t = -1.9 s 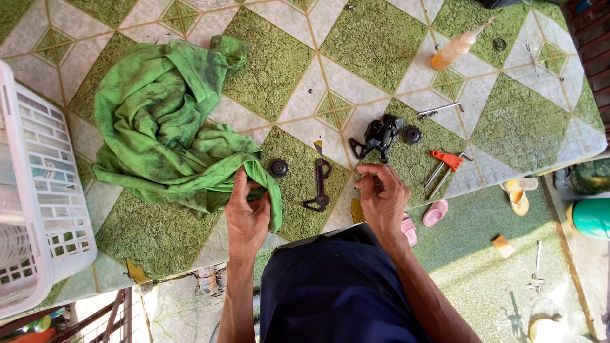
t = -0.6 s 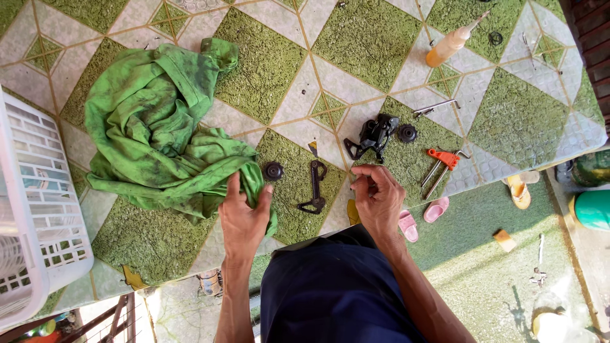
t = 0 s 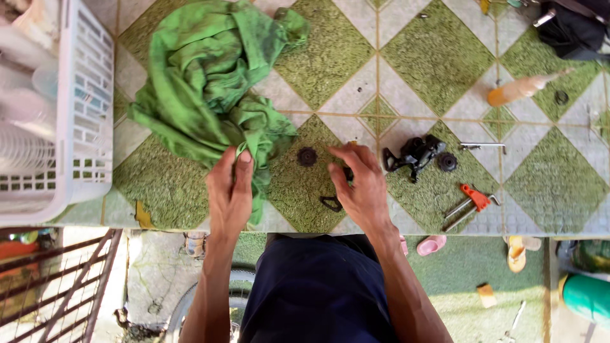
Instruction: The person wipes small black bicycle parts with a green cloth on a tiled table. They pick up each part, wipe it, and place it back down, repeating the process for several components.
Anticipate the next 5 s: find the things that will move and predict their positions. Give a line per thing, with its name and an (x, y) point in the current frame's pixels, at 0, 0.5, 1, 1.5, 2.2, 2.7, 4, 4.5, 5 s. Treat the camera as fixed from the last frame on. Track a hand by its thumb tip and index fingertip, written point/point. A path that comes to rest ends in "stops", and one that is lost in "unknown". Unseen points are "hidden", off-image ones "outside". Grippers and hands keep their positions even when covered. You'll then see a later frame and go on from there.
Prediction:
green cloth: (214, 86) (213, 100) (230, 104) (229, 105) (227, 100) (239, 95) (227, 117) (225, 118) (225, 104)
black jockey wheel: (307, 156) (316, 155) (345, 160) hidden hidden (352, 156) hidden hidden hidden
left hand: (247, 162)/(251, 167) (247, 172)/(257, 155) (322, 172)/(326, 167) (327, 168)/(320, 178) (332, 156)/(324, 168) (309, 169)/(309, 160) (288, 172)/(293, 168) (295, 172)/(300, 164) (291, 169)/(298, 165)
right hand: (330, 165)/(331, 147) (313, 161)/(320, 151) (348, 167)/(349, 166) (345, 178)/(341, 175) (347, 172)/(346, 171) (365, 160)/(362, 155) (292, 163)/(296, 156) (300, 159)/(304, 154) (305, 172)/(304, 154)

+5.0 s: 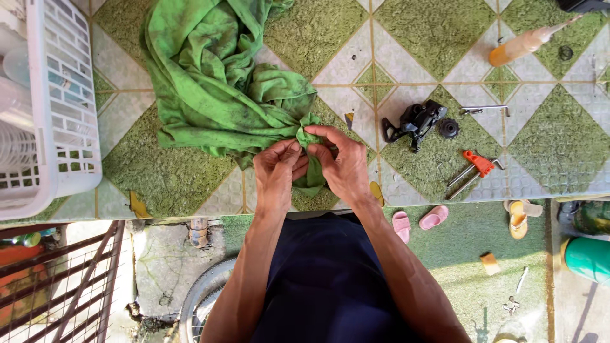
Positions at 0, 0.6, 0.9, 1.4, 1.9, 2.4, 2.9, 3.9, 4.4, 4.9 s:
green cloth: (221, 81) (219, 78) (225, 73) (239, 65) (231, 69) (230, 77) (223, 73) stops
black jockey wheel: hidden (314, 148) (340, 143) (345, 139) (340, 140) (335, 141) (391, 114) (365, 111) (349, 125) (353, 125)
silver hex key: (488, 108) (488, 108) (488, 108) (488, 108) (488, 108) (488, 108) (488, 108) (486, 101) (360, 153) (361, 148)
left hand: (296, 145)/(303, 140) (305, 148)/(310, 141) (333, 142)/(332, 133) (337, 129)/(345, 123) (334, 144)/(340, 141) (332, 148)/(332, 131) (385, 119)/(390, 103) (363, 108)/(365, 103) (346, 128)/(351, 114) (349, 128)/(356, 114)
right hand: (311, 146)/(309, 126) (330, 129)/(325, 130) (355, 149)/(354, 133) (386, 141)/(382, 130) (341, 150)/(346, 124) (366, 139)/(364, 124) (454, 141)/(446, 124) (509, 104)/(507, 103) (373, 151)/(369, 149) (372, 147)/(371, 143)

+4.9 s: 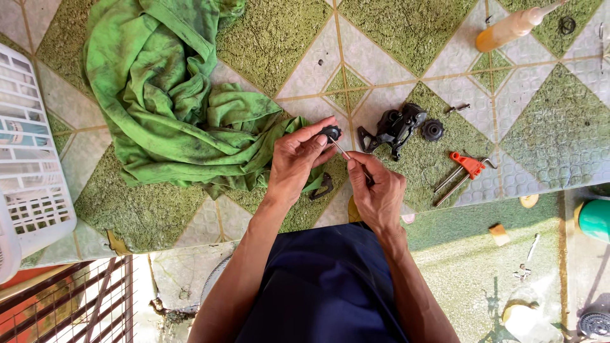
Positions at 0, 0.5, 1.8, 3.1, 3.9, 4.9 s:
black jockey wheel: (330, 133) (330, 134) (329, 134) (332, 142) (349, 143) (358, 141)
left hand: (325, 139)/(332, 120) (330, 143)/(334, 120) (330, 141)/(320, 136) (341, 159)/(340, 133) (351, 160)/(348, 127) (350, 143)/(353, 133)
right hand: (351, 160)/(350, 153) (356, 162)/(355, 156) (353, 162)/(352, 158) (359, 155)/(355, 153) (356, 153)/(352, 127) (362, 156)/(365, 129)

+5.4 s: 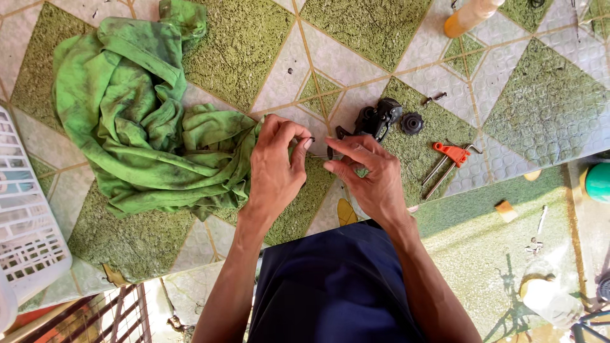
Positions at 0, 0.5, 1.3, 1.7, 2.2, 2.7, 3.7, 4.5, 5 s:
green cloth: (143, 122) (143, 122) (146, 131) (159, 130) (140, 143) (147, 145) (145, 142) (149, 152) (149, 151)
black jockey wheel: (331, 151) (345, 148) (342, 143) stops
small dark metal bushing: (312, 139) (303, 141) (288, 143) (223, 173) hidden hidden hidden hidden (247, 175)
left hand: (306, 140)/(304, 134) (287, 163)/(276, 152) (176, 154)/(185, 137) (223, 170)/(231, 154) (215, 184)/(217, 171) (224, 183)/(219, 168) (221, 170)/(235, 166) (248, 179)/(253, 169) (237, 177)/(249, 168)
right hand: (328, 167)/(329, 140) (353, 159)/(352, 141) (292, 148)/(292, 139) (230, 175)/(223, 164) (218, 187)/(201, 169) (224, 184)/(207, 176) (236, 179)/(229, 168) (257, 170)/(253, 163) (252, 174)/(248, 170)

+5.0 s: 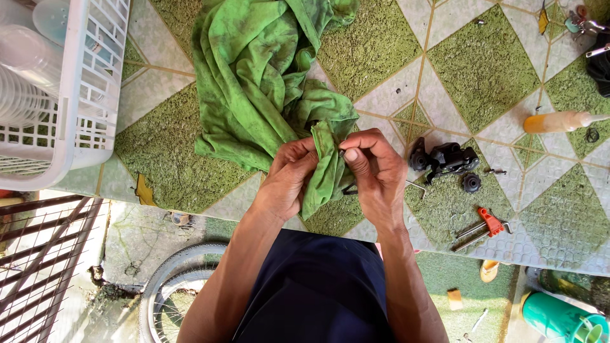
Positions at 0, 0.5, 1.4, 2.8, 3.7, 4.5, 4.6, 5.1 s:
green cloth: (265, 88) (267, 89) (272, 92) (280, 80) (273, 91) (285, 86) (282, 86) (289, 81)
silver hex key: (416, 186) (416, 186) (416, 186) (416, 186) (354, 140) (372, 152) (371, 155) (396, 192)
left hand: (325, 149)/(338, 147) (327, 149)/(335, 156) (342, 158)/(345, 161) (328, 157)/(329, 140) (315, 145)/(313, 139) (354, 158)/(355, 151) (357, 162)/(356, 157) (376, 170)/(379, 164)
right hand: (346, 151)/(345, 146) (340, 159)/(338, 148) (354, 161)/(355, 151) (350, 154)/(344, 151) (363, 148)/(361, 139) (375, 158)/(369, 157) (375, 163)/(371, 157) (374, 174)/(372, 174)

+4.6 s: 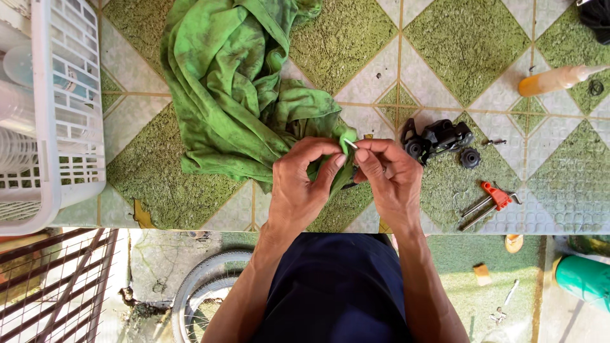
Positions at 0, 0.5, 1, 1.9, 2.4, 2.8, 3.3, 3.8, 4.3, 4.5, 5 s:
green cloth: (243, 95) (248, 90) (262, 79) (249, 80) (248, 81) (251, 80) (251, 75) (249, 77) (235, 85) (236, 83) (237, 89)
silver hex key: (355, 146) (392, 178) (389, 176) (384, 174) (376, 175) (377, 171) (379, 167) (380, 163) (399, 151) (388, 156) (381, 149)
small dark metal bushing: hidden hidden hidden (339, 135) hidden hidden hidden hidden hidden hidden (318, 142)
left hand: (340, 157)/(339, 151) (362, 161)/(364, 154) (370, 182)/(376, 167) (326, 137)/(336, 134) (343, 143)/(347, 141) (353, 146)/(351, 146) (349, 148)/(346, 150) (322, 116)/(320, 122) (278, 111)/(274, 110) (234, 90)/(231, 95) (309, 146)/(316, 135)
right hand: (361, 153)/(358, 147) (366, 162)/(364, 162) (402, 162)/(393, 142) (357, 156)/(361, 162) (354, 157)/(361, 163) (369, 147)/(358, 163) (361, 156)/(353, 169) (356, 149)/(361, 160) (379, 152)/(375, 148) (388, 162)/(385, 163) (375, 147)/(371, 140)

